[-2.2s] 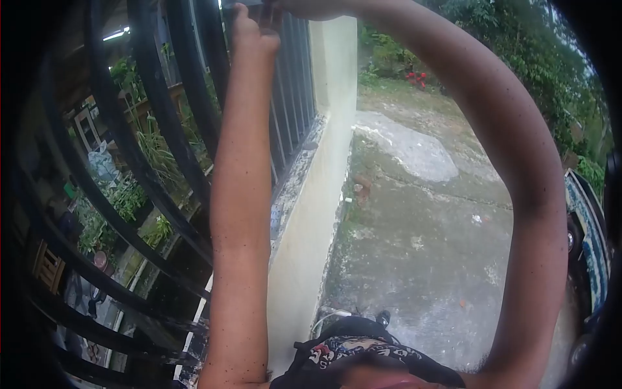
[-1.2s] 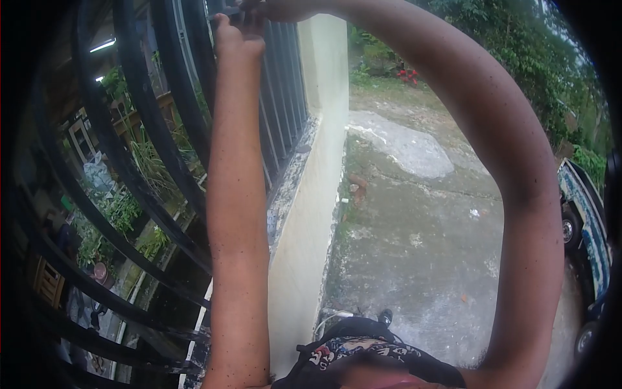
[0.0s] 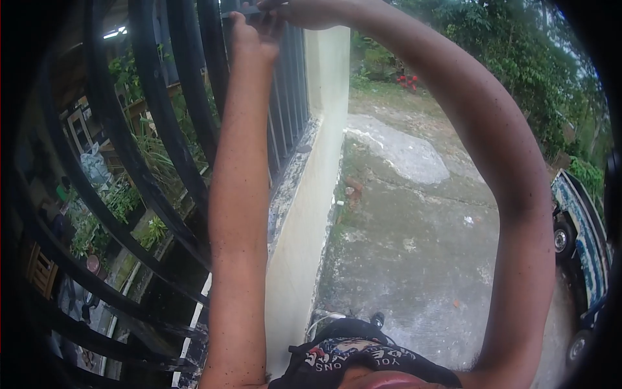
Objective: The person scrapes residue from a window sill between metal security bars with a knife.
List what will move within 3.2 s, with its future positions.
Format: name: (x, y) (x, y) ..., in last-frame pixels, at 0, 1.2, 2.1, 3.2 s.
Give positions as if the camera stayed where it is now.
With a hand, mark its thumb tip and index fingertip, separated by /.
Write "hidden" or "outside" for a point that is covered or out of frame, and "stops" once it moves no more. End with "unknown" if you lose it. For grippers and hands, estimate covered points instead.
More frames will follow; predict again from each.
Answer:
metal-bladed knife: (247, 12) outside outside outside
left hand: (226, 16)/(249, 5) outside outside outside
right hand: (278, 15)/(269, 11) outside outside outside

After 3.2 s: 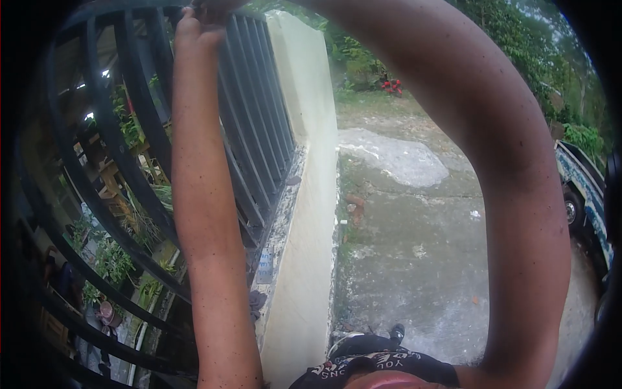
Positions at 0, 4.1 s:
left hand: (182, 13)/(196, 3) (197, 27)/(208, 22)
right hand: (209, 19)/(214, 5) (227, 20)/(213, 22)

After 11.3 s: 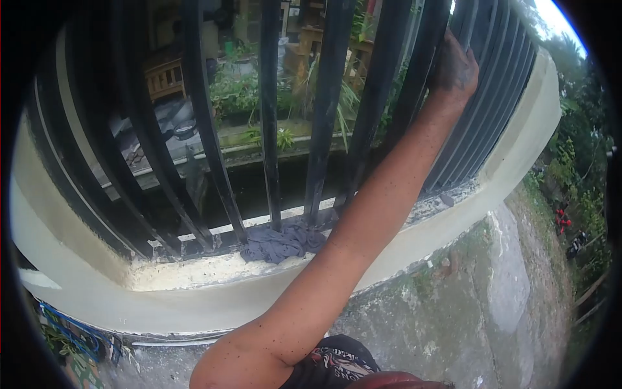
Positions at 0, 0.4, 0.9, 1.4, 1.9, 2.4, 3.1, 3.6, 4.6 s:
metal-bladed knife: hidden hidden (411, 339) (414, 346) (417, 352) hidden hidden (419, 339) hidden
left hand: (463, 42)/(437, 23) (463, 45)/(440, 34) (462, 33)/(444, 33) (464, 34)/(435, 30) (471, 38)/(447, 35) (465, 36)/(439, 32) (466, 37)/(438, 32) stops
right hand: (392, 346)/(387, 353) (397, 343)/(393, 350) (405, 343)/(402, 349) (422, 336)/(420, 342) (406, 355)/(406, 359) (411, 337)/(409, 342) (417, 330)/(414, 336) (417, 326)/(415, 333) (425, 316)/(419, 321)

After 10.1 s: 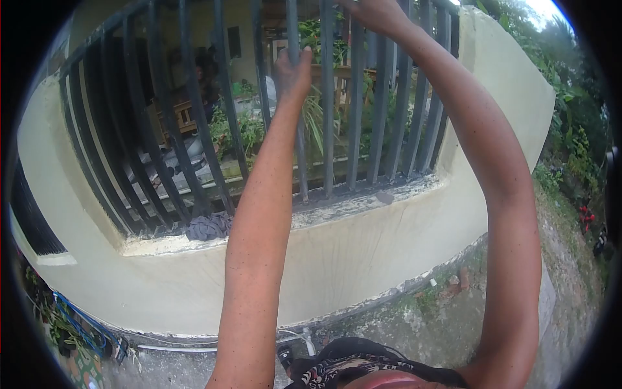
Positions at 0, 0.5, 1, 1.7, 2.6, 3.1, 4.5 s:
metal-bladed knife: hidden hidden hidden hidden (309, 17) (301, 17) (297, 43)
left hand: (309, 48)/(302, 56) (310, 48)/(301, 56) (316, 48)/(303, 56) (313, 44)/(301, 52) (312, 46)/(303, 55) (311, 47)/(303, 55) (266, 80)/(307, 88)
right hand: outside outside (323, 2)/outside (333, 10)/(326, 0) (324, 23)/(318, 13) (320, 20)/(314, 10) (319, 50)/(326, 49)

